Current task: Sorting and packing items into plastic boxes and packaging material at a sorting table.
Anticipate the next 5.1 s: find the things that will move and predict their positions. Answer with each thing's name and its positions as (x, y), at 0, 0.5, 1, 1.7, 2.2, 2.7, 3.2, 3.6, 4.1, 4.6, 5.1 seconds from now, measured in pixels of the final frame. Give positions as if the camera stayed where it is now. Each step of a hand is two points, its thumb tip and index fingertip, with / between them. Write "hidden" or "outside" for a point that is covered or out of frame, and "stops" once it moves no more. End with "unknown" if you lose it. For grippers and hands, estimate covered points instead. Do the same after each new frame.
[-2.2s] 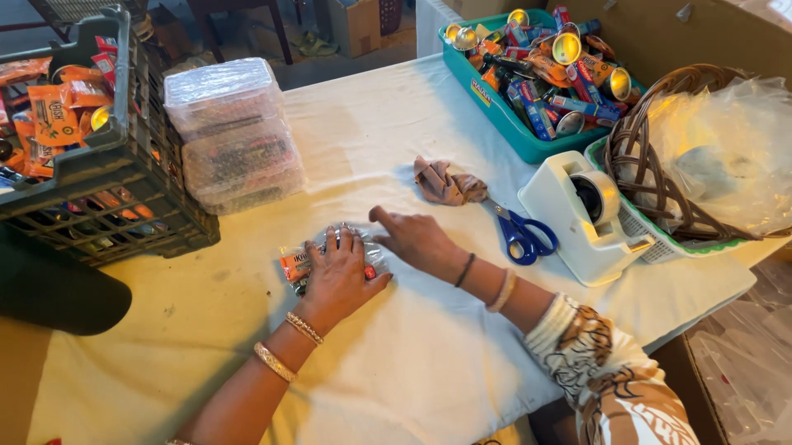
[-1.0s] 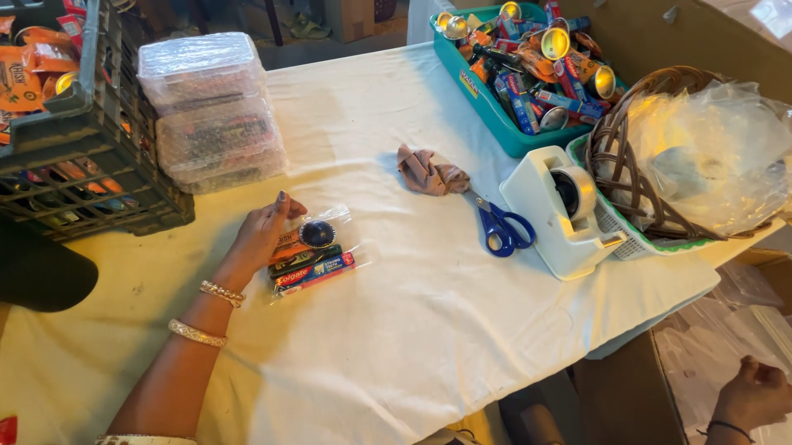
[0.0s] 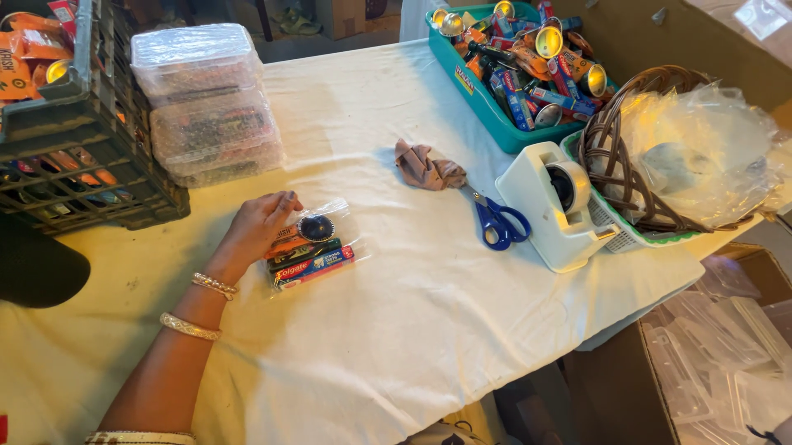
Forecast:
clear hinged plastic box with red sticker: hidden (442, 209) (357, 190) (360, 196) (322, 170) (340, 174) (353, 181) (337, 176) (335, 162) (342, 179) (343, 189)
crumpled brown cloth: (428, 167) (428, 167) (409, 149) (369, 150) (356, 172) (374, 153) (398, 144) (405, 134) (397, 166) (433, 150) (433, 150)
left hand: (293, 196)/(296, 212) (355, 239)/(357, 181) (317, 197)/(308, 176) (334, 202)/(318, 157) (302, 190)/(277, 164) (311, 191)/(282, 162) (347, 231)/(312, 154) (297, 185)/(298, 177) (289, 177)/(286, 163) (306, 196)/(291, 170) (319, 216)/(291, 159)

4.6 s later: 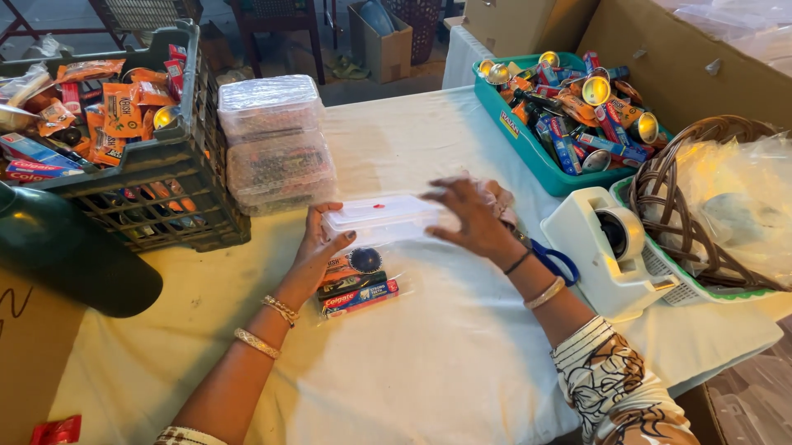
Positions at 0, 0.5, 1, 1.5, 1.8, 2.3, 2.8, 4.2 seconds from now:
clear pouch of toothpaste and sachets: (354, 281) (354, 281) (354, 281) (354, 281) (354, 281) (356, 274) (386, 232) (387, 244)
clear hinged plastic box with red sticker: (386, 219) (387, 228) (389, 220) (338, 170) (335, 169) (345, 177) (360, 188) (385, 220)
left hand: (352, 234)/(339, 208) (363, 253)/(340, 197) (359, 246)/(351, 197) (317, 227)/(285, 168) (316, 228)/(284, 169) (319, 233)/(296, 173) (331, 239)/(311, 180) (351, 231)/(342, 205)
right hand: (429, 225)/(432, 201) (427, 216)/(420, 203) (448, 190)/(448, 179) (401, 234)/(406, 226) (382, 241)/(386, 231) (383, 242)/(385, 232) (418, 209)/(416, 196) (416, 208)/(405, 204)

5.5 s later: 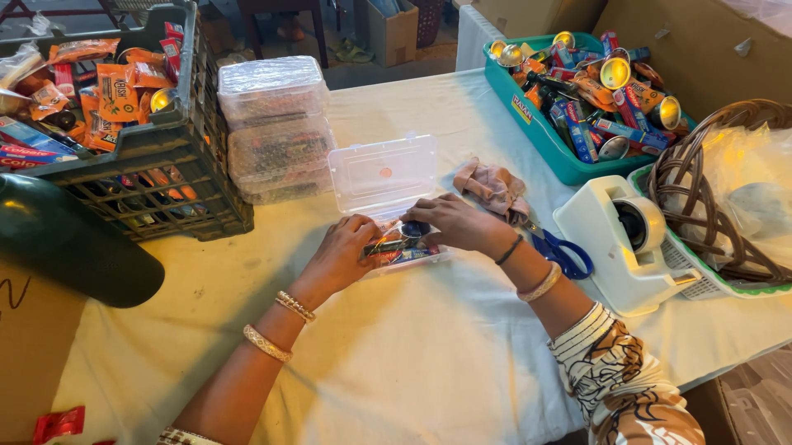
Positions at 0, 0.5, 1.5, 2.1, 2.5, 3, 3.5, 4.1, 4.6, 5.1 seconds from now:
clear pouch of toothpaste and sachets: (398, 244) (401, 244) (401, 244) (394, 243) (397, 245) (409, 236) (409, 231) stops
clear hinged plastic box with red sticker: (389, 208) (389, 208) (390, 208) (388, 208) (402, 232) (412, 232) (407, 228) stops
left hand: (381, 263)/(381, 238) (379, 262)/(395, 240) (393, 279)/(397, 260) (363, 220)/(331, 174) (381, 255)/(374, 216) (389, 290)/(389, 246) (387, 275)/(386, 244) (396, 274)/(392, 236) (397, 269)/(388, 248) (394, 268)/(389, 248)
right hand: (422, 246)/(401, 220) (417, 233)/(412, 225) (429, 235)/(431, 230) (424, 249)/(416, 235) (440, 250)/(432, 235) (468, 224)/(460, 222) (453, 232)/(455, 212) (445, 261)/(446, 224) (440, 260)/(442, 222) (436, 252)/(432, 219)

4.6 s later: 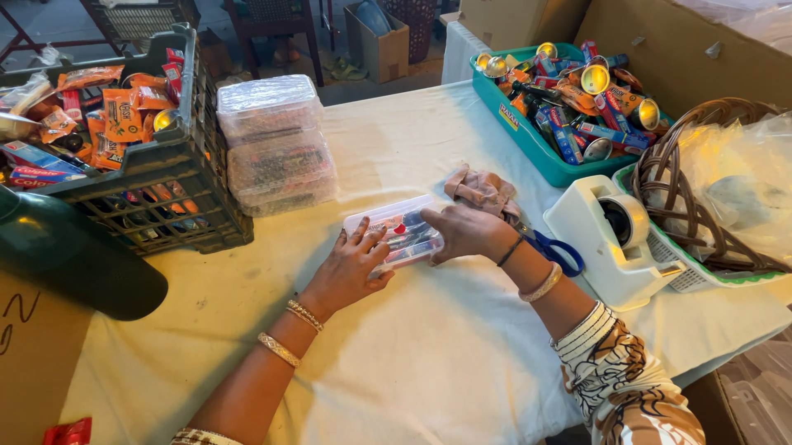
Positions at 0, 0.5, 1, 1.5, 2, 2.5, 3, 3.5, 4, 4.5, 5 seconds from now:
left hand: (392, 273)/(382, 253) (389, 272)/(383, 253) (388, 273)/(385, 251) (384, 264)/(385, 251) (375, 257)/(375, 246) (356, 231)/(347, 231) outside outside outside outside outside
right hand: (433, 262)/(434, 225) (429, 255)/(424, 223) (430, 255)/(428, 224) (431, 254)/(430, 223) (462, 206)/(463, 188) (468, 197)/(467, 183) (465, 196)/(466, 185) (463, 192)/(466, 181) (454, 189)/(456, 174) (190, 253)/(172, 205) outside

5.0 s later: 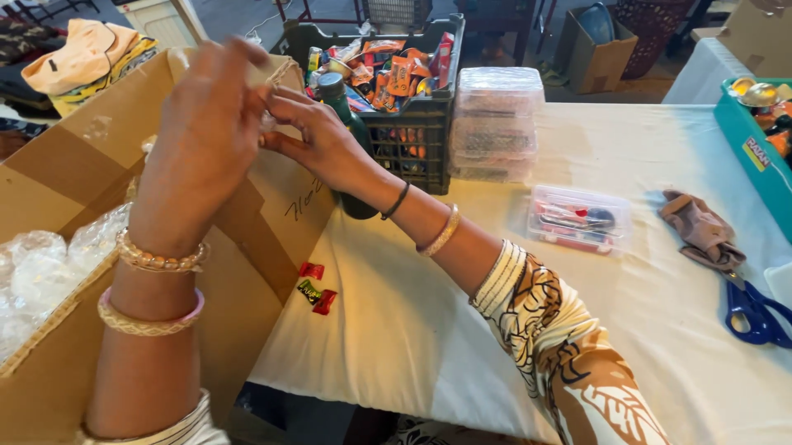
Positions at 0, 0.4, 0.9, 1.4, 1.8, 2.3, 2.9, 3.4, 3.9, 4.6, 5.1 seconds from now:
sheet of bubble wrap: (257, 111) (245, 128) (243, 138) (242, 138) (251, 138) (207, 128) (214, 130) (215, 135) (211, 142) (380, 221) (486, 245)
left hand: (259, 94)/(264, 71) (218, 86)/(200, 104) (218, 119)/(189, 112) (212, 125)/(188, 110) (243, 138)/(224, 99) (105, 69)/(95, 57) (153, 126)/(172, 69) (121, 105)/(137, 58) unknown
right hand: (259, 142)/(255, 109) (293, 132)/(295, 106) (317, 169)/(307, 154) (309, 178)/(309, 162) (314, 179)/(317, 163) (328, 187)/(326, 173) (347, 168)/(328, 148) (354, 194)/(341, 182) (389, 190)/(395, 177) (432, 167)/(420, 166) (651, 144)/(640, 147)

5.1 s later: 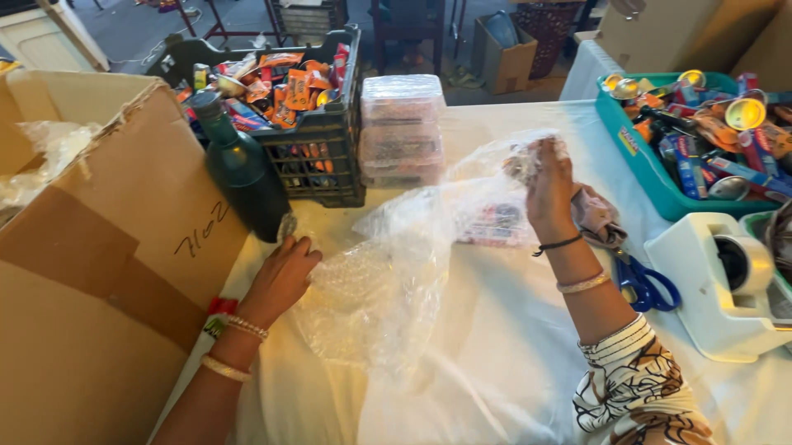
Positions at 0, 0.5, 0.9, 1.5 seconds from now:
sheet of bubble wrap: (408, 253) (440, 242) (449, 236) (493, 238)
left hand: (309, 277)/(316, 260) (359, 321)/(368, 296) (335, 302)/(338, 282) (460, 255)/(487, 229)
right hand: (543, 140)/(535, 143) (590, 135)/(589, 129) (650, 133)/(650, 123) (542, 139)/(526, 141)

